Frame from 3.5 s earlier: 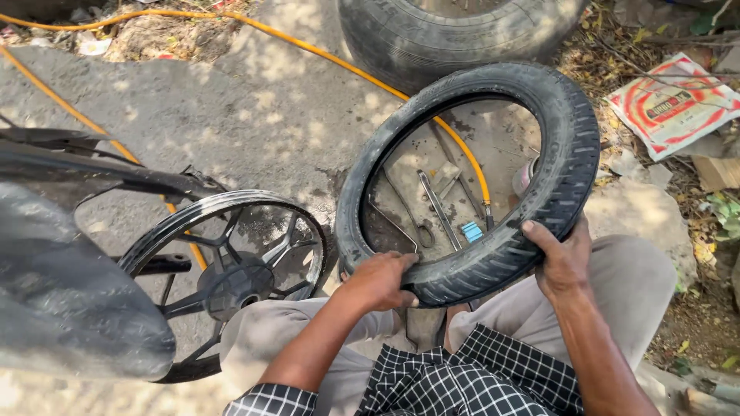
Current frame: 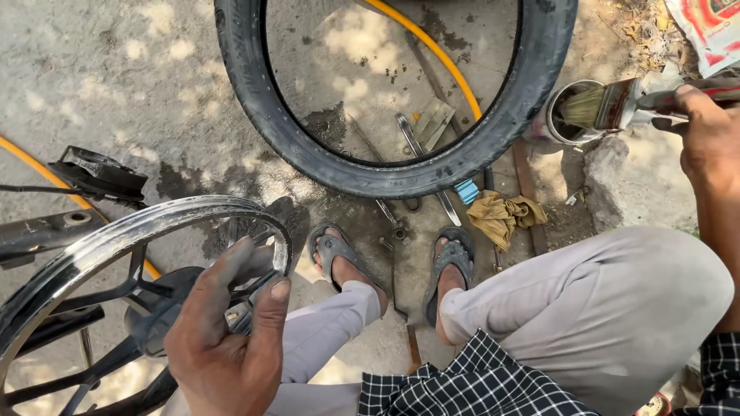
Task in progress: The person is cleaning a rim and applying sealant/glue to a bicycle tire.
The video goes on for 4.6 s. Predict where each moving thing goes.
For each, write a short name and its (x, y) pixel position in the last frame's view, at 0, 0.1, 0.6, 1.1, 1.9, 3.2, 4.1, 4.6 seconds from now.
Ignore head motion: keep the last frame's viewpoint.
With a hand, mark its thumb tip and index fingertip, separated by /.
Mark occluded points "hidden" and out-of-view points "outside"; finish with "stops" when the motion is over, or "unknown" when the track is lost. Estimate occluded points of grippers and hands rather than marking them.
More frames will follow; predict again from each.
red-handled paintbrush: (630, 104) (652, 107) hidden hidden outside (233, 44) (371, 156) (356, 165)
left hand: (283, 281)/(245, 246) (286, 284)/(249, 248) (300, 285)/(265, 252) (305, 313)/(265, 272) (305, 309)/(280, 263) (320, 319)/(286, 261) (299, 311)/(251, 253) (301, 310)/(258, 255)
right hand: (687, 91)/(691, 79) (712, 104)/(705, 98) unknown

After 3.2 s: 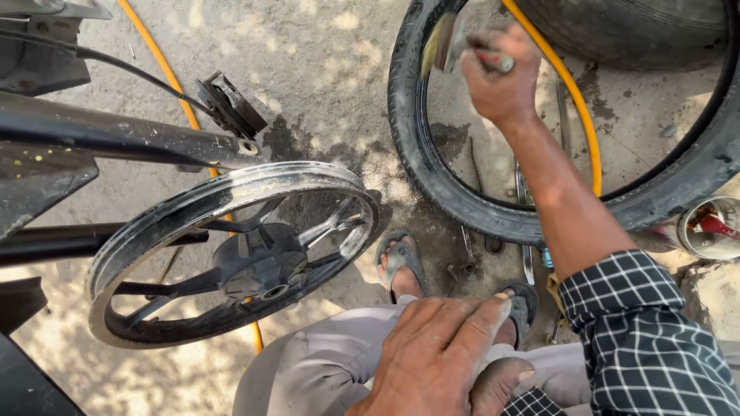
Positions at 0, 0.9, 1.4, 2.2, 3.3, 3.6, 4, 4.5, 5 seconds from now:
red-handled paintbrush: (462, 49) (513, 200) (500, 204) outside outside outside outside (509, 15) (612, 16)
left hand: (525, 376)/(496, 299) (498, 355)/(477, 279) (502, 356)/(484, 285) (501, 370)/(489, 300) (505, 373)/(485, 301) (506, 372)/(485, 300) (502, 374)/(483, 302) (503, 371)/(482, 302) (507, 375)/(490, 305)
right hand: (469, 61)/(472, 49) (532, 211)/(524, 204) (519, 220)/(507, 206) outside/(736, 171) outside unknown

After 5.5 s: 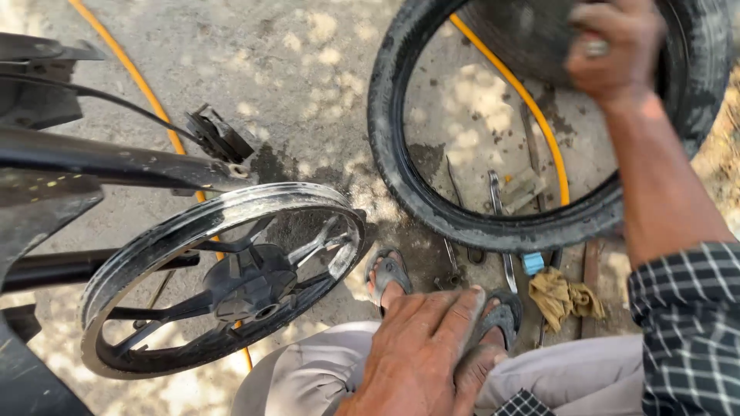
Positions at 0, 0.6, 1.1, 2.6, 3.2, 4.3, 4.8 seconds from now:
red-handled paintbrush: (584, 37) (426, 153) (428, 187) (585, 196) (684, 133) hidden hidden
left hand: (489, 355)/(470, 292) (494, 362)/(477, 292) (503, 369)/(481, 296) (515, 402)/(507, 317) (505, 397)/(502, 322) (499, 389)/(490, 312) (499, 382)/(490, 305)
right hand: (588, 28)/(567, 26) (443, 157)/(428, 162) (444, 195)/(439, 202) (587, 209)/(574, 194) (677, 176)/(658, 160) unknown

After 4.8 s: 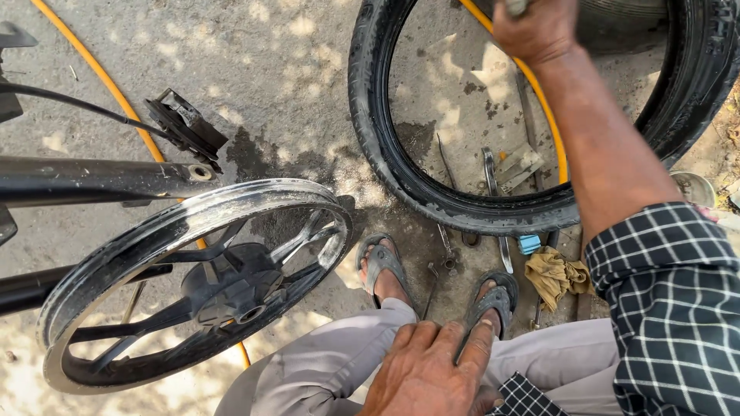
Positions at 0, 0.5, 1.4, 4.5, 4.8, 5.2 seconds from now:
black alloy wheel rim: (206, 283) (206, 283) (206, 283) (364, 306) (368, 351) (378, 384)
red-handled paintbrush: hidden (407, 150) outside (728, 274) stops
left hand: (492, 403)/(481, 319) (491, 392)/(481, 314) (475, 353)/(463, 294) (315, 400)/(301, 347) outside/(373, 404) outside

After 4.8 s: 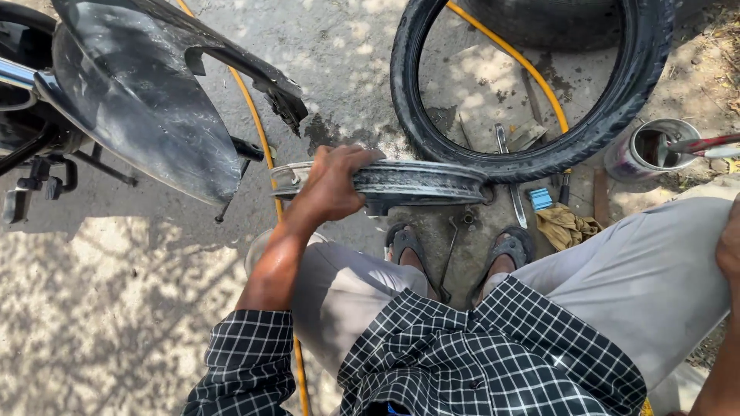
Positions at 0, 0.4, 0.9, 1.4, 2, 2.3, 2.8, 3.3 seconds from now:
black alloy wheel rim: (382, 185) (386, 201) (372, 183) (379, 161) (378, 137) (376, 135) (393, 143) (407, 133)
left hand: (361, 194)/(377, 156) (360, 202)/(391, 176) (364, 197)/(394, 170) (362, 193)/(395, 165) (356, 182)/(389, 151) (355, 181)/(387, 152) (355, 180)/(383, 149) (379, 174)/(384, 134)

